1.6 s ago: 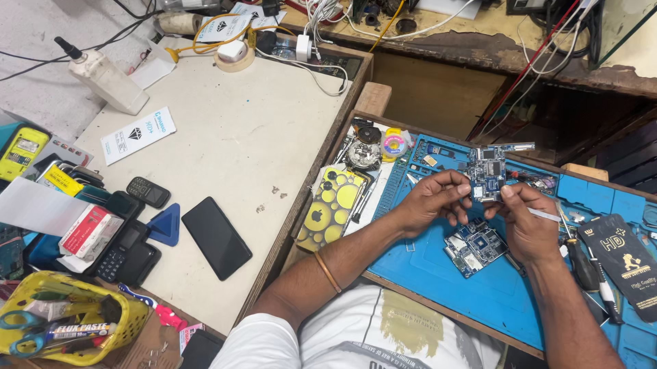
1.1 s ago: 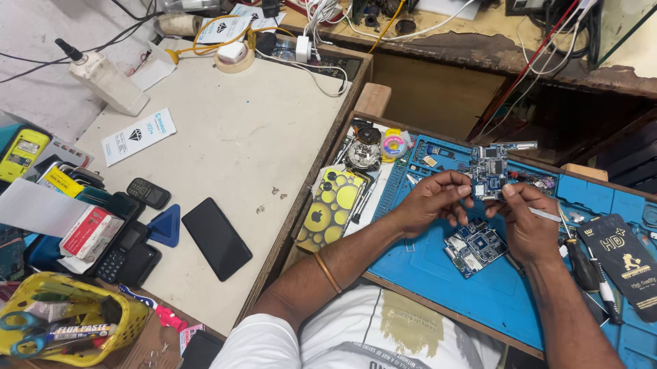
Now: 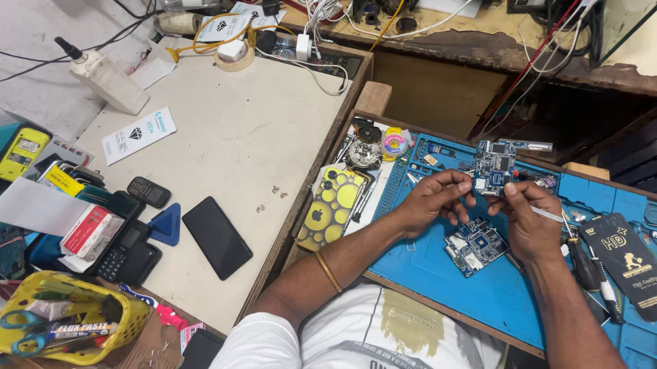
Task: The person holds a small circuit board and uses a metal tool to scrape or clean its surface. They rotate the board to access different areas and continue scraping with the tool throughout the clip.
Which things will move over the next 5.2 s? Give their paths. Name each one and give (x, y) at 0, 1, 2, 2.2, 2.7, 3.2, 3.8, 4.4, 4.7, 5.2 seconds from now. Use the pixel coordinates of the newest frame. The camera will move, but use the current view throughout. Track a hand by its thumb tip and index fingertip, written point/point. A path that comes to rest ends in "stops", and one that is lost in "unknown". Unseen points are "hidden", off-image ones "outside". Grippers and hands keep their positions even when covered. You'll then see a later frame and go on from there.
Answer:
blue circuit board with a long narrow arm: (496, 167) (494, 167) (475, 178) (477, 183) (506, 173) (501, 175) (500, 175) (496, 177) stops
thin silver metal tool: (547, 213) (546, 213) (527, 220) (542, 217) (556, 213) (553, 213) (549, 211) stops
left hand: (464, 185)/(474, 185) (464, 185)/(470, 188) (454, 172)/(458, 171) (456, 175)/(461, 176) (462, 183)/(472, 183) stops
right hand: (510, 187)/(498, 192) (509, 188)/(498, 193) (489, 202)/(484, 203) (504, 196)/(495, 198) (515, 187)/(509, 192) (509, 188)/(503, 194) (508, 189)/(502, 195) (506, 189)/(498, 197) stops

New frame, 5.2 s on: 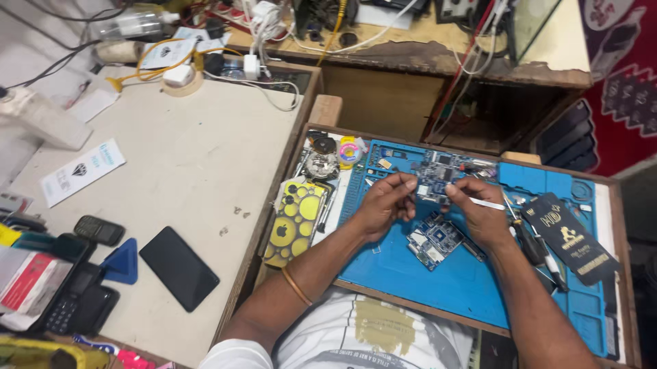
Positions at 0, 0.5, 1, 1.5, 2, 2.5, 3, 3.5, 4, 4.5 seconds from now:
blue circuit board with a long narrow arm: (438, 176) (447, 170) (443, 174) (442, 178) (442, 180) (440, 186) (442, 183) (433, 193) (430, 189) (428, 191)
right hand: (447, 190)/(444, 195) (455, 184)/(451, 190) (452, 187)/(447, 193) (454, 191)/(449, 199) (455, 192)/(450, 196) (458, 197)/(455, 202) (456, 192)/(453, 198) (448, 195)/(445, 204) (447, 198)/(444, 201) (443, 197)/(439, 201)

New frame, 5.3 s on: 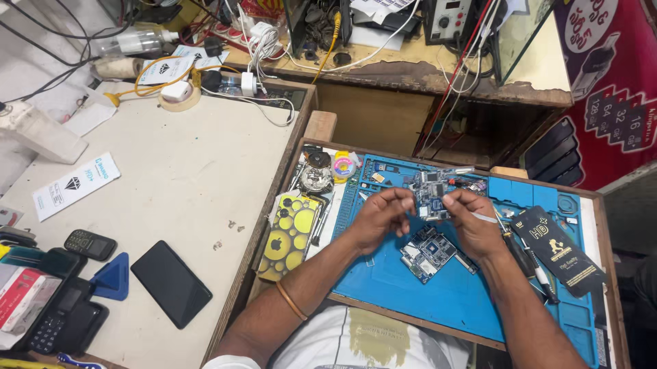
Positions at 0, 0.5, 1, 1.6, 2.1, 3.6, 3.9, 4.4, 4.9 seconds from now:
blue circuit board with a long narrow arm: (432, 194) (434, 194) (434, 198) (436, 195) (435, 197) (431, 199) (426, 199) (426, 208) (424, 206)
left hand: (408, 202)/(413, 202) (414, 209)/(418, 211) (411, 209)/(414, 211) (411, 211)/(414, 214) (411, 213)/(413, 216) (407, 204)/(410, 204) (403, 200)/(407, 201) (401, 194)/(409, 194) (397, 196)/(402, 197)
right hand: (449, 200)/(443, 204) (449, 199)/(442, 202) (447, 203)/(443, 207) (448, 202)/(446, 207) (449, 205)/(447, 210) (445, 207)/(439, 211) (440, 209)/(435, 217) (441, 216)/(437, 222) (436, 208)/(431, 213)

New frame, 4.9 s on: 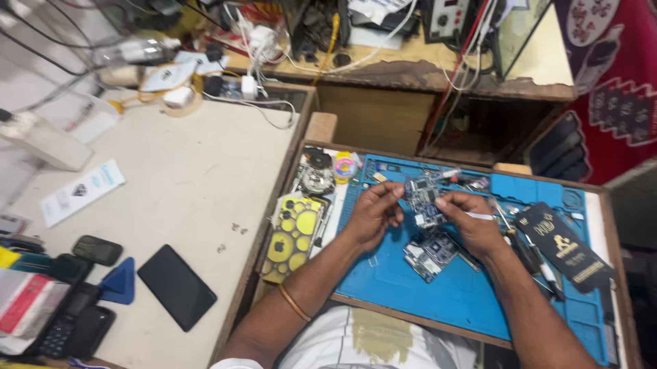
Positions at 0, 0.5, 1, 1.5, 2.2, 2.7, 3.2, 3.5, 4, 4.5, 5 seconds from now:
blue circuit board with a long narrow arm: (425, 201) (416, 203) (419, 188) (431, 190) (431, 187) (428, 196) (408, 183) stops
thin silver metal tool: (478, 215) (466, 218) (468, 210) (480, 215) (489, 218) (494, 218) (451, 217) (447, 222) stops
left hand: (398, 191)/(403, 192) (392, 189)/(395, 190) (395, 198)/(400, 200) (406, 202)/(411, 208) (404, 202)/(408, 205) (407, 204)/(412, 190) (396, 191)/(402, 186) stops
right hand: (438, 202)/(433, 208) (428, 210)/(427, 218) (432, 193)/(432, 199) (445, 197)/(443, 201) (456, 196)/(446, 204) (455, 198)/(449, 206) (436, 202)/(435, 191) (430, 207)/(429, 195) (429, 210)/(426, 199) stops

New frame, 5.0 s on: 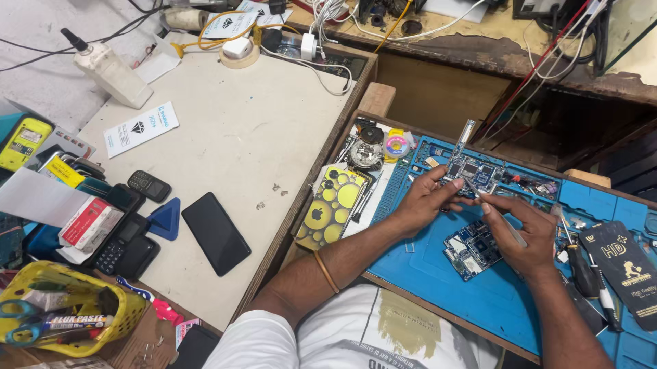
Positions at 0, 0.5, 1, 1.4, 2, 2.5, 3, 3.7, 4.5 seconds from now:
thin silver metal tool: (507, 224) (515, 221) (523, 214) (534, 213) (540, 211) (540, 209) (545, 209) (523, 211) (513, 212)
right hand: (486, 208)/(485, 194) (494, 206)/(492, 193) (501, 203)/(503, 189) (506, 202)/(505, 190) (515, 198)/(510, 189) (515, 198)/(510, 189) (519, 199)/(516, 190) (505, 197)/(502, 188) (497, 202)/(494, 191)

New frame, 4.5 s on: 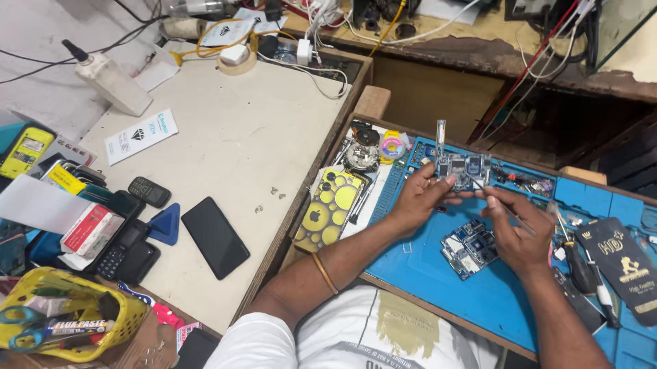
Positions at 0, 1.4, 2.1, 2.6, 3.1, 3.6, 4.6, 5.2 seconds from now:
blue circuit board with a long narrow arm: (463, 170) (461, 171) (463, 171) (454, 169) (452, 168) (454, 173) (451, 180) (453, 188)
thin silver metal tool: (506, 209) (508, 212) (479, 217) (501, 216) (506, 209) (497, 211) (510, 212) (514, 212)
left hand: (451, 179)/(459, 169) (450, 183)/(458, 172) (453, 183)/(456, 175) (442, 173)/(443, 158) (441, 171)/(442, 161) (442, 174)/(442, 162) (444, 161)/(451, 171) (444, 171)/(450, 175)
right hand: (490, 199)/(487, 189) (491, 198)/(488, 190) (470, 204)/(468, 197) (490, 201)/(486, 199) (495, 197)/(493, 191) (487, 200)/(484, 195) (490, 205)/(481, 196) (487, 206)/(482, 201)

